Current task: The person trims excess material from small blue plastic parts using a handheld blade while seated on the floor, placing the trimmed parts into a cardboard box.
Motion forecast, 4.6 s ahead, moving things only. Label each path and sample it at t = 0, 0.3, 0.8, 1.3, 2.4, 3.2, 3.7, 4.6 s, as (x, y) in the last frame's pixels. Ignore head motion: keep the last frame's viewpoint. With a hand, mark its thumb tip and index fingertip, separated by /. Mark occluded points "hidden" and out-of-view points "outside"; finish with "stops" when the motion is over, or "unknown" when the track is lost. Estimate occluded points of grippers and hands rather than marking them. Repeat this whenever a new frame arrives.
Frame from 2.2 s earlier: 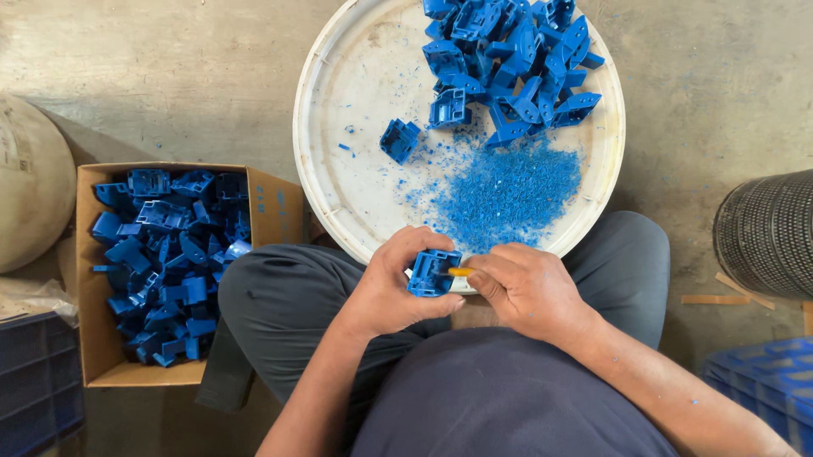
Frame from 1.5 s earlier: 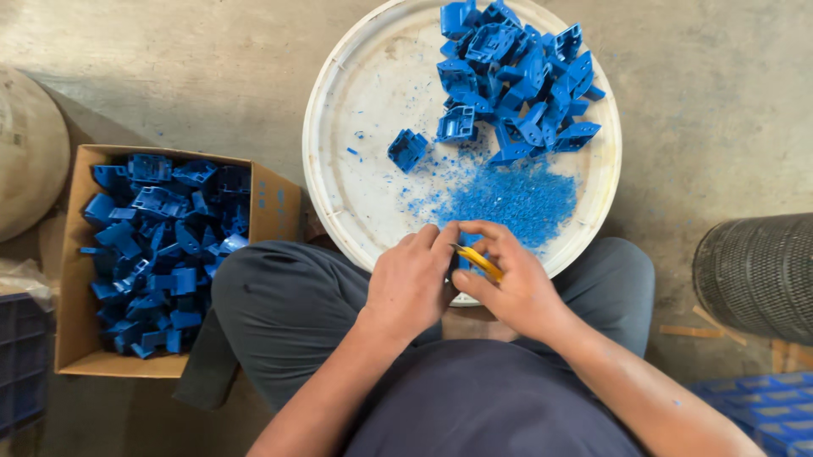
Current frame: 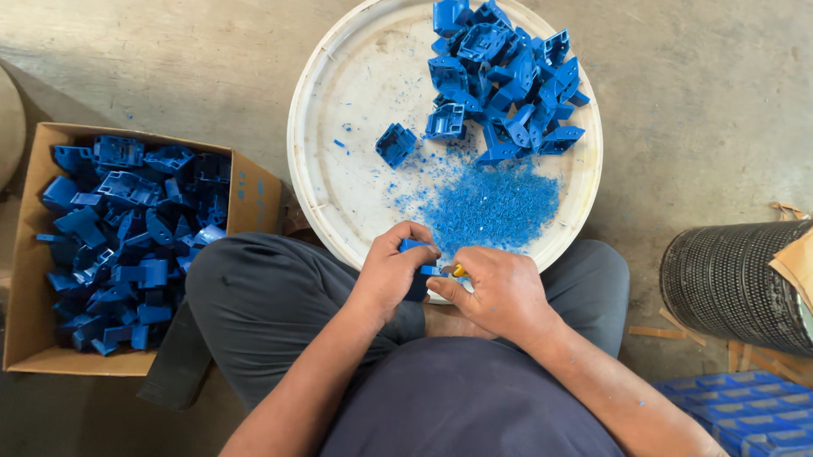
blue plastic part: (420, 268) (419, 269) (417, 266) (413, 263) (26, 244) hidden hidden (85, 242)
blue plastic part: (395, 145) (395, 145) (395, 145) (395, 145) (395, 145) (426, 184) (444, 227) (403, 258)
yellow-handled trimming knife: (457, 270) (457, 271) (456, 275) (452, 270) (508, 220) (476, 218) (454, 216) (458, 260)
left hand: (434, 251)/(432, 245) (432, 255)/(430, 247) (431, 252)/(426, 247) (414, 247)/(408, 228) (52, 207)/(4, 210) (438, 201)/(416, 174) (424, 214)/(430, 199) (386, 216)/(401, 216)
right hand: (429, 287)/(457, 273) (429, 287)/(462, 278) (430, 284)/(460, 288) (424, 296)/(452, 285) (494, 228)/(497, 230) unknown

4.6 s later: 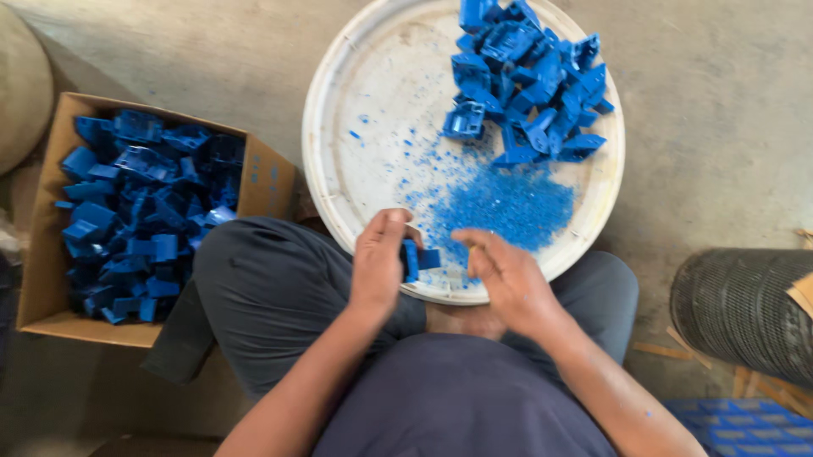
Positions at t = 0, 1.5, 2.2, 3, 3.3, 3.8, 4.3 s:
blue plastic part: (417, 259) (425, 276) (428, 281) (427, 283) (425, 280) (426, 281) (437, 269)
yellow-handled trimming knife: (471, 268) (440, 284) (445, 276) (446, 284) (444, 293) (446, 296) (469, 268)
left hand: (403, 216)/(418, 217) (417, 246)/(418, 238) (421, 251)/(425, 242) (422, 249)/(426, 240) (421, 246)/(424, 238) (421, 243)/(425, 237) (416, 230)/(433, 248)
right hand: (475, 252)/(461, 236) (415, 310)/(450, 290) (416, 315)/(445, 279) (414, 312)/(448, 288) (414, 310)/(454, 298) (418, 308)/(456, 302) (441, 278)/(456, 270)

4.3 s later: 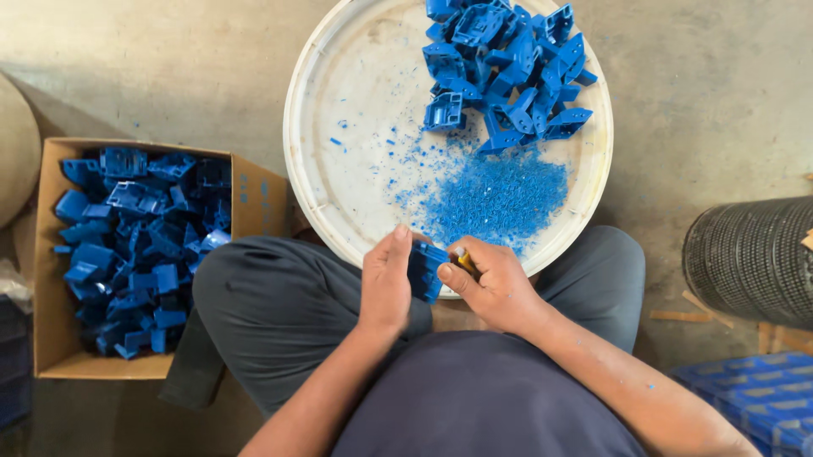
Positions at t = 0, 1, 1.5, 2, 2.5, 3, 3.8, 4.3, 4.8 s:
blue plastic part: (426, 270) (431, 272) (436, 264) (422, 246) (427, 249) (427, 246) (425, 266) stops
yellow-handled trimming knife: (464, 260) (451, 272) (454, 271) (457, 258) (460, 263) (454, 267) (441, 272) stops
left hand: (404, 231)/(424, 246) (419, 238)/(420, 267) (428, 239)/(422, 261) (417, 247)/(416, 251) (429, 259)/(423, 265) (430, 257)/(425, 262) (413, 224)/(416, 250) stops
right hand: (436, 276)/(452, 264) (421, 307)/(456, 277) (433, 279)/(460, 288) (432, 282)/(459, 265) (428, 278)/(466, 271) (432, 278)/(465, 279) (442, 276)/(438, 269) stops

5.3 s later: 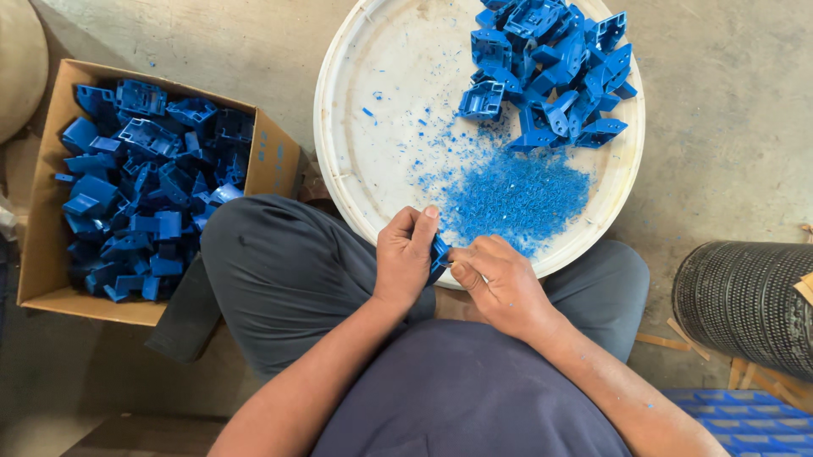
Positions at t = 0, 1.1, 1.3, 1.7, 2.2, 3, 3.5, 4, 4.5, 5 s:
yellow-handled trimming knife: (453, 263) (477, 242) (482, 238) (477, 252) (468, 255) (464, 263) (460, 276) stops
left hand: (432, 212)/(433, 237) (437, 213)/(435, 240) (444, 217)/(443, 223) (448, 218)/(444, 237) (449, 217)/(447, 237) (448, 217)/(447, 237) (446, 213)/(443, 236) stops
right hand: (454, 267)/(451, 258) (480, 232)/(472, 221) (483, 244)/(475, 226) (441, 291)/(470, 253) (435, 299)/(470, 258) (431, 298)/(464, 264) (432, 292)/(465, 278) (432, 291)/(468, 278) (431, 293)/(473, 278) (434, 292)/(474, 284)

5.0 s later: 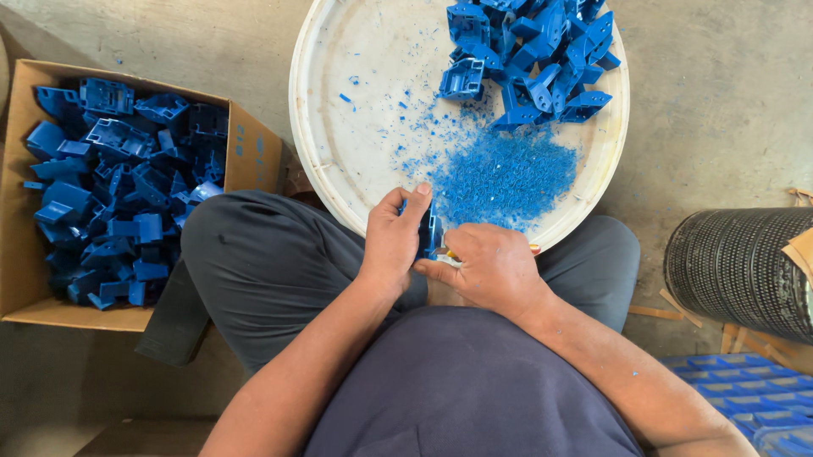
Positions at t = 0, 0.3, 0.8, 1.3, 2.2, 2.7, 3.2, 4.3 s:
blue plastic part: (428, 232) (421, 217) (428, 217) (427, 224) stops
yellow-handled trimming knife: (450, 254) (462, 235) (458, 238) (458, 233) (450, 235) (452, 252) (458, 217) (467, 239)
left hand: (424, 186)/(424, 211) (395, 177)/(407, 197) (396, 180)/(411, 199) (404, 181)/(413, 206) (403, 182)/(414, 204) (410, 183)/(415, 211) (411, 182)/(414, 206) (417, 186)/(419, 196)
right hand: (420, 271)/(460, 259) (425, 256)/(459, 247) (428, 242)/(456, 251) (425, 263)/(456, 239) (423, 260)/(452, 237) (423, 263)/(458, 266) (463, 214)/(466, 218) (439, 258)/(453, 214)

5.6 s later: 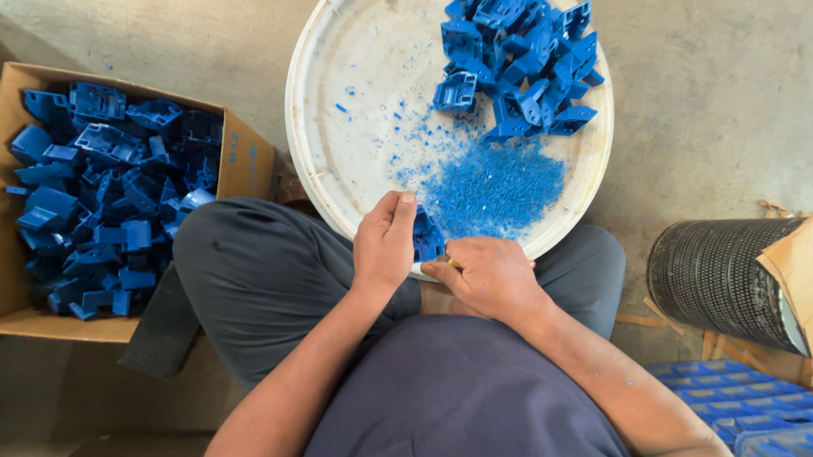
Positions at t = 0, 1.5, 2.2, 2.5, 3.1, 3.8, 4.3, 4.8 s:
blue plastic part: (427, 236) (416, 231) (417, 238) (418, 237) (417, 234) (417, 222) (418, 230) (419, 233)
yellow-handled trimming knife: (452, 263) (451, 230) (439, 225) (438, 228) (433, 241) (453, 216) (446, 222) (445, 225)
left hand: (408, 198)/(416, 218) (412, 201)/(414, 198) (420, 204)/(419, 203) (423, 203)/(420, 201) (419, 201)/(416, 198) (406, 189)/(419, 203) (411, 194)/(421, 212) (415, 196)/(425, 215)
right hand: (425, 272)/(459, 270) (422, 256)/(432, 217) (406, 267)/(437, 228) (406, 262)/(439, 236) (404, 255)/(440, 252) (428, 226)/(444, 227) (415, 240)/(442, 229) (414, 240)/(441, 231)

